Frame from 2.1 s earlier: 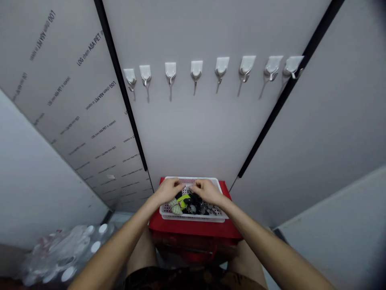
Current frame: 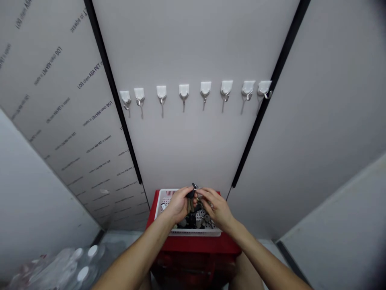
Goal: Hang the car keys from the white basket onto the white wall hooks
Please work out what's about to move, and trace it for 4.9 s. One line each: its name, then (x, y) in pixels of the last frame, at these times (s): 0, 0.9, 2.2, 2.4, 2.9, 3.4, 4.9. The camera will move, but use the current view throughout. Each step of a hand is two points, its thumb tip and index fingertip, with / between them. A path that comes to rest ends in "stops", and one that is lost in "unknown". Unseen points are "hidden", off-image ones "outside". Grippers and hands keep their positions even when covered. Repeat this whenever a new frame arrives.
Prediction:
black key with silver clip keychain: (193, 197) (225, 173) (256, 126) (252, 130) stops
key ring with olive-gold oval fob: hidden hidden (205, 202) (205, 202) (198, 200) (200, 202) (239, 124)
left hand: (193, 188)/(194, 191) (228, 168)/(229, 178) (232, 156)/(232, 149) (199, 187)/(201, 184) (188, 210)/(191, 207) (187, 209)/(190, 208) (236, 129)/(234, 122)
right hand: (204, 201)/(196, 193) (227, 168)/(225, 162) (260, 127)/(260, 121) (219, 184)/(214, 183) (200, 202)/(200, 201) (206, 211)/(203, 207) (254, 104)/(255, 106)

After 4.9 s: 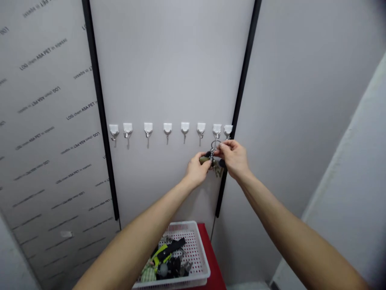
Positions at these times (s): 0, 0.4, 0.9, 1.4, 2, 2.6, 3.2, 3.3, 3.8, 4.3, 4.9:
bunch of metal and black keys: hidden hidden hidden hidden (169, 216) (194, 151) (200, 151) (197, 153) stops
black strap keychain with neon green charms: (161, 255) (161, 255) (161, 255) (161, 255) (161, 255) (161, 255) (161, 255) (161, 255) (161, 255) (165, 255) (162, 242)
left hand: (209, 162)/(208, 155) (210, 158)/(209, 152) (164, 226)/(167, 222) (157, 250)/(162, 247) (173, 222)/(176, 216) (195, 154)/(196, 150) (181, 186)/(183, 180) (168, 208)/(172, 203) (156, 260)/(159, 250) (168, 259)/(168, 252) (164, 233)/(169, 231)
right hand: (220, 144)/(221, 145) (219, 142)/(218, 140) (189, 220)/(183, 217) (171, 237)/(170, 243) (171, 210)/(171, 211) (201, 141)/(200, 140) (205, 157)/(203, 150) (193, 189)/(188, 182) (183, 258)/(178, 254) (186, 247)/(180, 243) (180, 216)/(179, 220)

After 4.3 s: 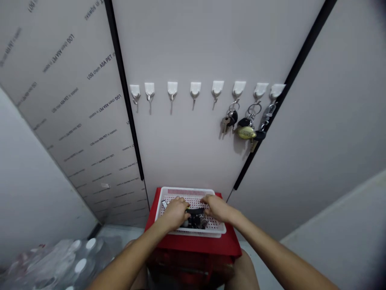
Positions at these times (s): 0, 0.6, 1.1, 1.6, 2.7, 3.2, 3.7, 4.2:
black strap keychain with neon green charms: (189, 212) (188, 201) (201, 145) (207, 140) (209, 147) (209, 140) stops
black car keys with square fob: (175, 208) (175, 208) (175, 208) (175, 208) (175, 208) (175, 208) (175, 209) (184, 163)
left hand: (189, 215)/(189, 210) (188, 196)/(191, 194) (203, 126)/(206, 124) (208, 118)/(210, 117) (210, 130)/(213, 132) (173, 204)/(175, 200) (175, 217)/(176, 202) (189, 164)/(190, 159)
right hand: (206, 209)/(200, 205) (204, 183)/(203, 186) (221, 102)/(221, 99) (221, 86)/(217, 86) (213, 101)/(211, 105) (192, 194)/(186, 191) (183, 208)/(180, 210) (188, 156)/(186, 157)

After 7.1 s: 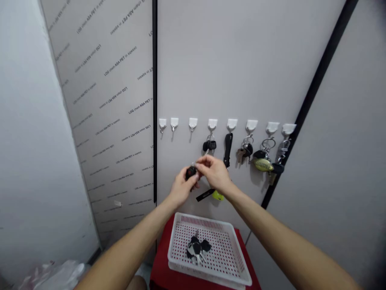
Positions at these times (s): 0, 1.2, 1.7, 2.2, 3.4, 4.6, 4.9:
black car keys on ring: (192, 172) (191, 145) stops
black-headed keys with silver blades: (194, 248) (194, 248) (195, 249) (197, 229) (169, 135) (172, 142) (172, 142)
small black key set: (206, 246) (206, 246) (206, 246) (206, 246) (206, 246) (197, 246) (193, 224)
left hand: (198, 176)/(197, 171) (193, 247)/(195, 238) (190, 250)/(191, 250) (190, 228)/(193, 230) (166, 133)/(164, 132) (197, 258)/(198, 246) (193, 226)/(196, 223)
right hand: (197, 165)/(197, 165) (206, 252)/(199, 239) (199, 250)/(197, 248) (205, 232)/(199, 228) (174, 128)/(170, 128) (205, 251)/(198, 252) (197, 221)/(192, 222)

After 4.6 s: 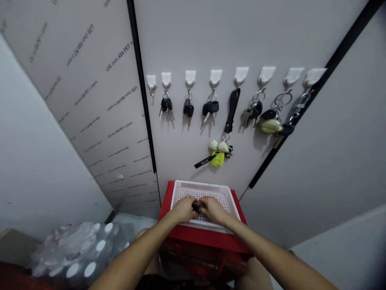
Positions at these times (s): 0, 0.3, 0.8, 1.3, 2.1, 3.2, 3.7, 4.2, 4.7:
black car keys with square fob: (210, 108) (210, 108) (210, 108) (210, 108) (210, 108) (210, 108) (210, 108) (210, 108) (221, 89)
black-headed keys with silver blades: (166, 106) (166, 106) (166, 106) (166, 106) (166, 106) (166, 106) (166, 106) (166, 106) (155, 86)
small black key set: (197, 207) (193, 190) (148, 104) (140, 114) (148, 99) (152, 106) stops
left hand: (197, 216)/(198, 207) (193, 191)/(196, 188) (150, 115)/(150, 109) (135, 107)/(136, 111) (143, 93)/(147, 95) (171, 144)/(163, 126) (219, 129)/(197, 90) (173, 109)/(159, 94) (156, 92)/(154, 86)
right hand: (204, 210)/(198, 212) (197, 187)/(192, 188) (155, 101)/(149, 101) (144, 108)/(140, 106) (151, 92)/(147, 90) (194, 144)/(199, 122) (221, 128)/(246, 87) (211, 111)/(217, 97) (225, 86)/(219, 87)

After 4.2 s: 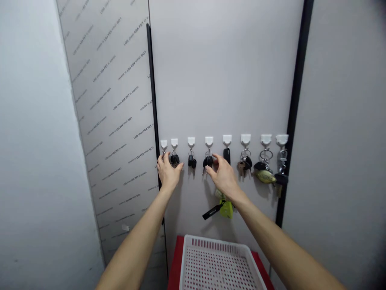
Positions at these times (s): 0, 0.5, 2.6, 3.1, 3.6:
black car keys with square fob: (208, 162) (214, 151) (226, 265) stops
black car keys on ring: (192, 162) (192, 162) (195, 160) (202, 169) (210, 271)
black-headed keys with silver blades: (174, 160) (167, 149) (219, 286) stops
left hand: (180, 164)/(169, 153) (167, 154)/(166, 148) (196, 159)/(193, 159) (202, 167)/(203, 166) (206, 280)/(212, 276)
right hand: (209, 167)/(212, 155) (215, 151)/(212, 150) unknown

